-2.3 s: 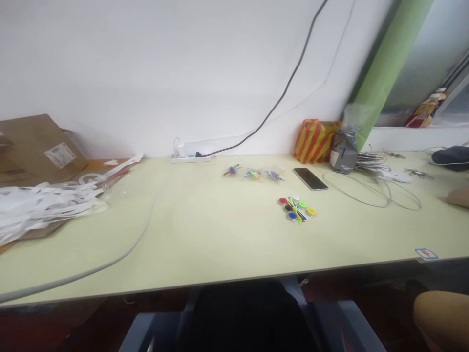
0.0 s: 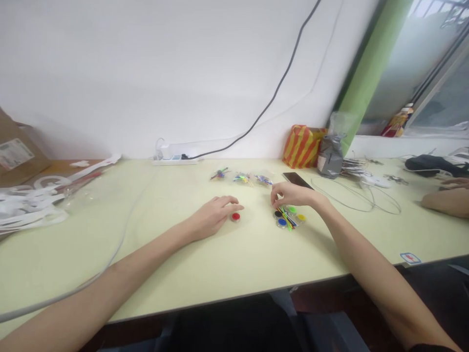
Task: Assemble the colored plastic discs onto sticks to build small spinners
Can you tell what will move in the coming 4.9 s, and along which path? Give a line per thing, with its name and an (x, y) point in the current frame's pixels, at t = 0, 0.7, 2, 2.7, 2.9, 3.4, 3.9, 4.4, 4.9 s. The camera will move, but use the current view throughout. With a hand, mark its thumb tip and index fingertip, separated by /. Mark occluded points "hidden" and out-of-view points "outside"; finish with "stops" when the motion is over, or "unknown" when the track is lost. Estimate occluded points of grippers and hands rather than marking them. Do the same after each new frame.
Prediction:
red plastic stick: hidden (279, 214) (281, 213) (267, 194) (259, 187) (230, 208) (224, 202) (224, 203) (232, 202)
left hand: (227, 213)/(244, 211) (222, 220)/(243, 220) (231, 217)/(242, 211) (231, 214)/(240, 197) (233, 213)/(240, 190) (226, 204)/(229, 210) (218, 204)/(220, 208) (216, 204)/(218, 209) (224, 205)/(229, 205)
right hand: (274, 208)/(275, 209) (283, 209)/(283, 211) (282, 215)/(282, 215) (269, 192)/(269, 196) (260, 188)/(261, 192) (231, 205)/(234, 208) (234, 204)/(228, 205) (238, 205)/(232, 208) (246, 200)/(238, 203)

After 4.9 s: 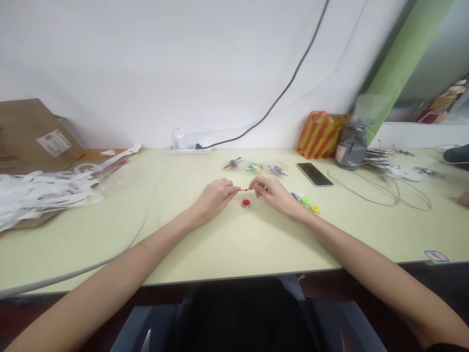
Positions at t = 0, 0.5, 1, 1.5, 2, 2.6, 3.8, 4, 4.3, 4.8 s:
red plastic disc: (246, 203) (246, 203) (246, 203) (245, 204) (243, 203) (243, 201) (235, 185) stops
red plastic stick: (245, 190) (243, 200) (245, 199) (245, 201) (243, 201) (245, 198) (237, 182) stops
black plastic disc: (285, 201) (285, 201) (285, 201) (285, 201) (285, 201) (285, 201) (285, 201) (285, 201) (285, 201) (268, 198)
black plastic stick: (298, 204) (298, 204) (298, 204) (298, 204) (298, 204) (298, 204) (297, 202) (293, 200) (283, 196) (271, 183)
left hand: (236, 192)/(241, 193) (235, 200)/(238, 205) (239, 202)/(243, 206) (236, 207)/(236, 212) (236, 204)/(237, 206) (236, 198)/(238, 203) (229, 187)/(234, 185) (228, 187)/(236, 181) (243, 199)/(257, 188) (249, 208)/(267, 202)
right hand: (258, 188)/(250, 191) (256, 197)/(249, 201) (250, 202)/(252, 207) (253, 201)/(251, 206) (255, 198)/(251, 191) (275, 183)/(271, 181) (302, 204)/(298, 202) (299, 203)/(296, 202) (287, 195)/(285, 196) (274, 182)/(273, 185)

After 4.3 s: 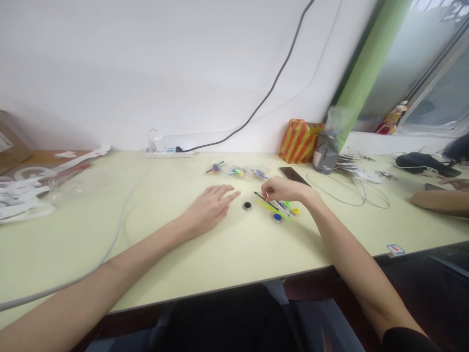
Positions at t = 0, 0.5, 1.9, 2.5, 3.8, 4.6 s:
black plastic disc: (247, 205) (248, 205) (238, 207) stops
black plastic stick: (266, 201) (254, 189) (235, 200) (240, 203) (236, 205) (235, 205)
left hand: (226, 206)/(240, 195) (232, 215)/(251, 208) (224, 217)/(245, 212) (224, 219)/(245, 212) (226, 217)/(245, 211) (223, 212)/(239, 208)
right hand: (270, 201)/(268, 201) (257, 188)/(256, 190) (242, 201)/(244, 201) (242, 205)/(241, 207) stops

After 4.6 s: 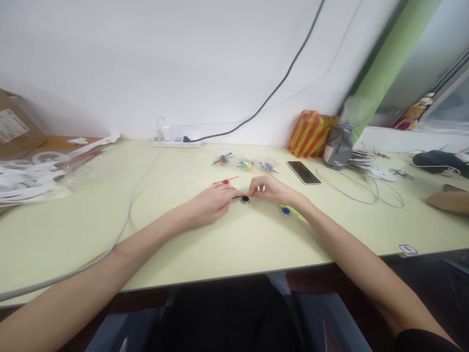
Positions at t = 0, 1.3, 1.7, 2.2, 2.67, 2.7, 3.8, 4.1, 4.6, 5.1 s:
black plastic disc: (245, 199) (245, 199) (245, 200) (244, 198) (243, 198) (243, 197) (230, 195) (224, 190) hidden hidden
black plastic stick: (242, 197) (245, 197) (246, 196) (250, 195) (247, 194) (247, 194) (236, 189) (230, 185) (234, 187) (235, 187)
white plastic disc: (289, 190) (289, 190) (289, 190) (289, 190) (289, 190) (289, 190) (287, 188) (287, 190) (287, 185) (246, 204)
left hand: (230, 202)/(246, 200) (235, 199)/(246, 203) (237, 202)/(242, 206) (236, 203)/(239, 207) (230, 195)/(240, 198) (230, 194)/(240, 197) (227, 198)/(234, 198) (223, 194)/(232, 195) (223, 194)/(232, 196) (230, 199)/(249, 192)
right hand: (251, 196)/(249, 199) (252, 197)/(249, 201) (252, 199)/(248, 202) (245, 200)/(245, 200) (246, 198)/(243, 200) (246, 197)/(242, 199) (283, 187)/(284, 187) (289, 192)/(290, 191) (288, 186)/(287, 186) (255, 196)/(254, 193)

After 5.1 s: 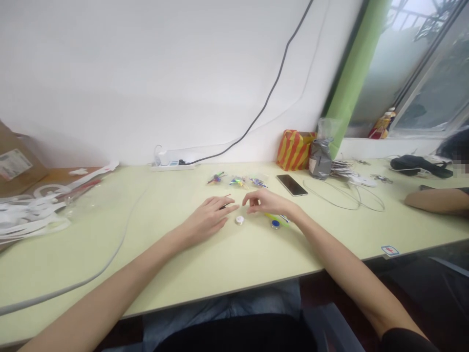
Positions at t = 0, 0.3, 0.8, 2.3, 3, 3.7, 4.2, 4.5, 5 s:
white plastic disc: (240, 220) (240, 220) (234, 220) (233, 225) (233, 225) (233, 225) (233, 225) (230, 225) (226, 220)
white plastic stick: (278, 214) (278, 214) (275, 211) (234, 213) (235, 219) (236, 222) (232, 223) (231, 223) (229, 216)
left hand: (225, 217)/(241, 208) (229, 223)/(243, 220) (227, 219)/(237, 222) (226, 218)/(217, 227) (228, 223)/(218, 232) (229, 226)/(217, 235) (226, 229)/(214, 237) (224, 231)/(214, 238) (224, 221)/(214, 229)
right hand: (248, 211)/(247, 209) (271, 205)/(272, 205) (270, 211)/(269, 209) (239, 210)/(248, 216) (240, 216)/(253, 221) (240, 219)/(250, 227) (237, 222)/(249, 227) (235, 223)/(247, 228) (245, 206)/(241, 207)

